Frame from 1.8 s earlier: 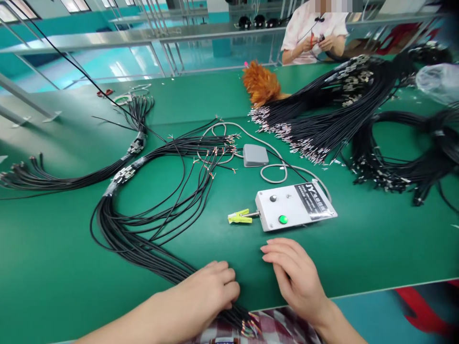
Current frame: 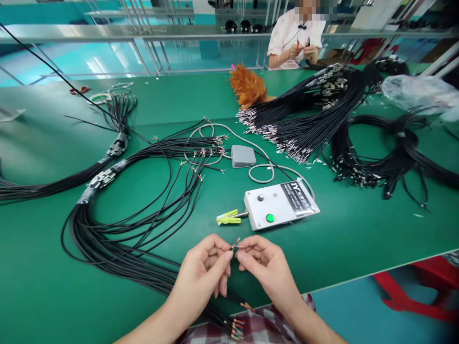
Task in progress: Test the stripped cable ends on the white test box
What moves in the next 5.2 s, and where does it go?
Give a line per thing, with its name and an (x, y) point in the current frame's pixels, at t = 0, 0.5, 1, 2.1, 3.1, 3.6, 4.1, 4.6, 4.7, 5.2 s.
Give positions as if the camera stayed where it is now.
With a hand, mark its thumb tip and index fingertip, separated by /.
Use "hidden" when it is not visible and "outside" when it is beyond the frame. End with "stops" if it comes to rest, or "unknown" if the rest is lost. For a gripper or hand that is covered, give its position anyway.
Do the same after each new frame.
black cable with stripped end: (232, 248) (233, 250) (221, 247) (208, 224) (212, 224) (159, 191) hidden hidden hidden hidden
black cable with stripped end: hidden hidden hidden hidden hidden hidden hidden (243, 290) (244, 277) (235, 258)
left hand: (238, 250)/(230, 258) (242, 249)/(241, 247) (226, 245)/(226, 252) (213, 218)/(208, 223) (216, 218)/(210, 222) (158, 186)/(154, 189) (206, 307)/(219, 309) (234, 293)/(248, 288) (241, 277)/(250, 286) (235, 260)/(233, 273)
right hand: (235, 255)/(237, 249) (234, 250)/(236, 254) (242, 250)/(235, 242) (233, 219)/(235, 217) (269, 235)/(266, 234) (263, 263)/(249, 265) (258, 259)/(244, 260) (257, 253)/(246, 253) (257, 255)/(248, 253) (242, 255)/(243, 258)

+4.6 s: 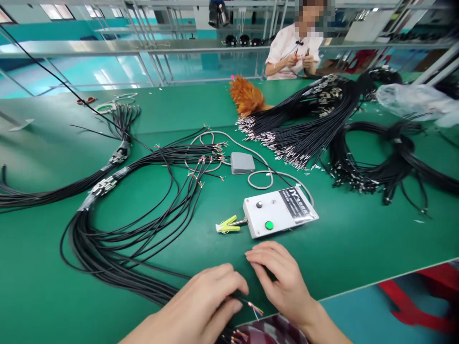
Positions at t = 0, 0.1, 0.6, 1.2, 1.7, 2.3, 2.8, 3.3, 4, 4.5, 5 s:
black cable with stripped end: (242, 301) (244, 287) (235, 267) (232, 261) (224, 264) (223, 266) (207, 236) (212, 231) (212, 232) (132, 173) hidden
left hand: (233, 304)/(247, 299) (241, 287)/(250, 297) (235, 270)/(232, 283) (235, 254)/(232, 265) (219, 262)/(224, 277) (221, 261)/(221, 279) (209, 231)/(207, 242) (214, 227)/(214, 236) (212, 229)/(210, 237) (129, 170)/(126, 172) (205, 314)/(202, 318)
right hand: (257, 262)/(245, 262) (257, 264)/(248, 262) (242, 264)/(242, 267) (235, 266)/(237, 277) (234, 261)/(231, 271) (227, 268)/(229, 263) (235, 227)/(234, 226) (233, 228)/(234, 227) (274, 241)/(272, 246) (266, 266)/(257, 265) (262, 261)/(254, 262)

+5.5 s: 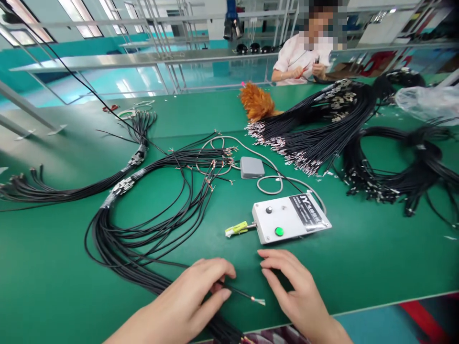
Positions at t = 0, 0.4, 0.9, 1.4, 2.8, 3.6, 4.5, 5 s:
black cable with stripped end: (240, 292) (246, 279) (244, 276) (238, 266) (217, 237) (222, 232) (122, 180) hidden
left hand: (224, 291)/(234, 284) (242, 281)/(252, 292) (241, 277)/(238, 301) (240, 265)/(248, 265) (219, 232)/(217, 241) (224, 229)/(224, 237) (121, 176)/(122, 175) (215, 318)/(222, 332)
right hand: (267, 270)/(261, 269) (261, 281)/(253, 277) (252, 277)/(250, 281) (242, 270)/(246, 280) (244, 228)/(241, 229) (282, 231)/(275, 227) (282, 277)/(271, 278) (277, 277)/(268, 276)

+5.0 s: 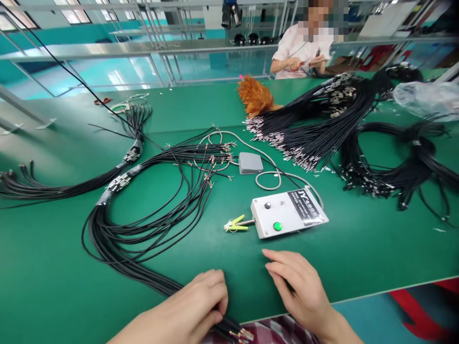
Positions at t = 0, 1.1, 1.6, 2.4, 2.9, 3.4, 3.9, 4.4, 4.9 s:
black cable with stripped end: (227, 320) (236, 259) (233, 255) (230, 253) (231, 257) (230, 257) (230, 263) (227, 259) (218, 228)
left hand: (215, 310)/(222, 323) (236, 259)/(237, 270) (233, 254)/(236, 270) (236, 252)/(234, 266) (235, 255)/(233, 271) (233, 257)/(238, 258) (228, 258)/(232, 269) (225, 254)/(227, 269) (219, 226)/(219, 234)
right hand: (275, 270)/(266, 270) (246, 258)/(242, 256) (244, 257)/(242, 250) (243, 270)/(235, 261) (235, 254)/(235, 254) (232, 257)/(235, 265) (239, 262)/(237, 271) (231, 256)/(233, 259) (240, 222)/(242, 227)

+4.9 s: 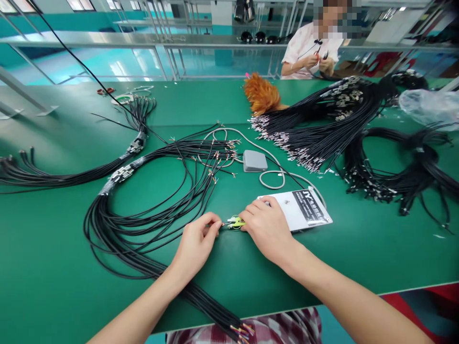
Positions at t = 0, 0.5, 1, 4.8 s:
right hand: (243, 219)/(245, 224) (241, 226)/(242, 218) (283, 243)/(285, 246) unknown

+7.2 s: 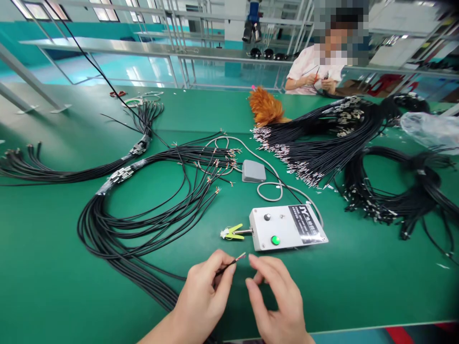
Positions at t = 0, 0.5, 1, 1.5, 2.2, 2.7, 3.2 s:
black cable with stripped end: (231, 264) (234, 265) (229, 271) (238, 273) (234, 275) (210, 240) (218, 235)
left hand: (234, 264)/(237, 275) (235, 268)/(238, 279) (240, 270)/(242, 268) (234, 270)/(237, 285) (227, 278)/(237, 292) (209, 236)/(212, 244) (216, 233)/(219, 244)
right hand: (254, 279)/(249, 260) (245, 261)/(244, 265) (237, 266)/(237, 276) (242, 273)/(242, 286) (234, 278)/(238, 286) (239, 232)/(238, 233) (238, 230)/(239, 236)

